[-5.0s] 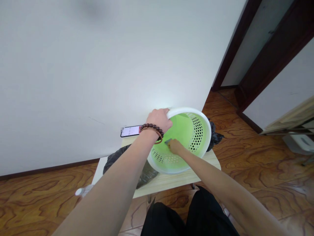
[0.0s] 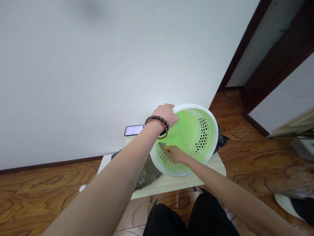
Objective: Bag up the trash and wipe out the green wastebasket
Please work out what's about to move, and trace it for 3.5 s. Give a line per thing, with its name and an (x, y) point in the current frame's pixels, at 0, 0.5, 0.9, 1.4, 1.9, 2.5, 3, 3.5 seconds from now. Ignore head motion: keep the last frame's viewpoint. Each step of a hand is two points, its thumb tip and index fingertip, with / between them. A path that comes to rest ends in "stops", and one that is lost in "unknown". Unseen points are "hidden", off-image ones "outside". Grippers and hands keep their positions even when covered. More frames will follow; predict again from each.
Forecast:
green wastebasket with white rim: (184, 140) (185, 140) (185, 139) (185, 139) (180, 141) (183, 146) (178, 140) (184, 142)
small gray cleaning cloth: (162, 146) (165, 147) (162, 146) (160, 142) (177, 140) (183, 140) (178, 139) (174, 137)
left hand: (172, 118)/(174, 112) (173, 118)/(174, 114) (174, 118)/(174, 114) (174, 118)/(175, 114) (166, 120)/(161, 118) (177, 121)/(170, 112) (176, 115)/(180, 111) (191, 118)/(183, 111)
right hand: (168, 150)/(162, 146) (170, 152)/(164, 148) (167, 152)/(161, 148) (163, 146)/(158, 145) (175, 147)/(173, 143) (180, 147)/(179, 144) (177, 145)/(175, 143) (172, 144)/(172, 140)

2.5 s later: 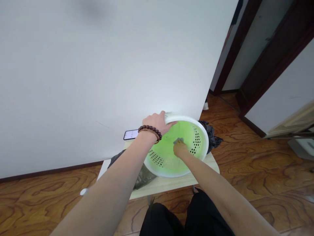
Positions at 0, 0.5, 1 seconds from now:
small gray cleaning cloth: (179, 141) (175, 141) (172, 139)
left hand: (170, 123)/(164, 115) (169, 118)/(173, 115) (182, 120)/(176, 115)
right hand: (176, 148)/(176, 145) (174, 146)/(172, 144) (170, 145)/(169, 142)

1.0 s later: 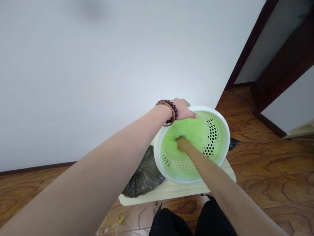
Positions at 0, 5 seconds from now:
left hand: (198, 116)/(189, 110) (179, 115)/(181, 111)

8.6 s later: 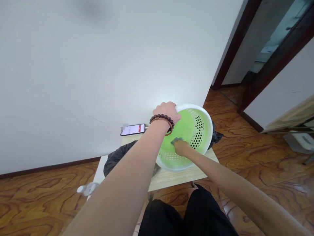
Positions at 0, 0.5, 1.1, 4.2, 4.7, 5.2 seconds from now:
green wastebasket with white rim: (183, 137) (182, 137) (182, 138) (190, 167) (175, 148) (173, 139)
small gray cleaning cloth: (176, 141) (180, 140) (179, 141) hidden (174, 153) (186, 144)
left hand: (174, 115)/(174, 111) (173, 115)/(173, 108) (174, 116)/(173, 110) (194, 137)/(206, 119) (180, 131)/(187, 121) (170, 115)/(174, 107)
right hand: (174, 147)/(173, 147) (180, 145)/(178, 146) (181, 146)/(178, 146) unknown

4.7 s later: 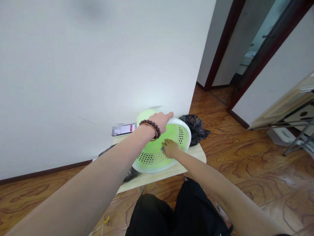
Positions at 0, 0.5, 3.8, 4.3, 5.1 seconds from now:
green wastebasket with white rim: (160, 141) (160, 133) (163, 134) stops
small gray cleaning cloth: (164, 148) (175, 139) (152, 141) (156, 141) (161, 141)
left hand: (164, 125)/(171, 117) (156, 112)/(160, 105) (156, 113)/(162, 108) (158, 113)/(164, 109) (156, 112)/(162, 109)
right hand: (163, 151)/(163, 142) (168, 149)/(167, 147) (150, 141)/(148, 142) unknown

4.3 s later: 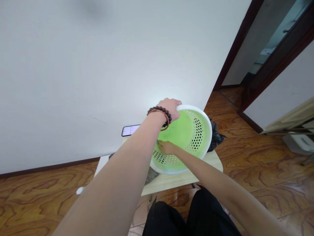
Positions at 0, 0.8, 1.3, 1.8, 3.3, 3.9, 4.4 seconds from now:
small gray cleaning cloth: (167, 144) (171, 144) (181, 137) (178, 140) (164, 146) (164, 145) (179, 136)
left hand: (174, 115)/(180, 110) (171, 114)/(177, 110) (172, 114)/(175, 111) (170, 115)/(173, 111) (170, 114)/(174, 110) (177, 111)/(168, 113) (166, 111)/(165, 104)

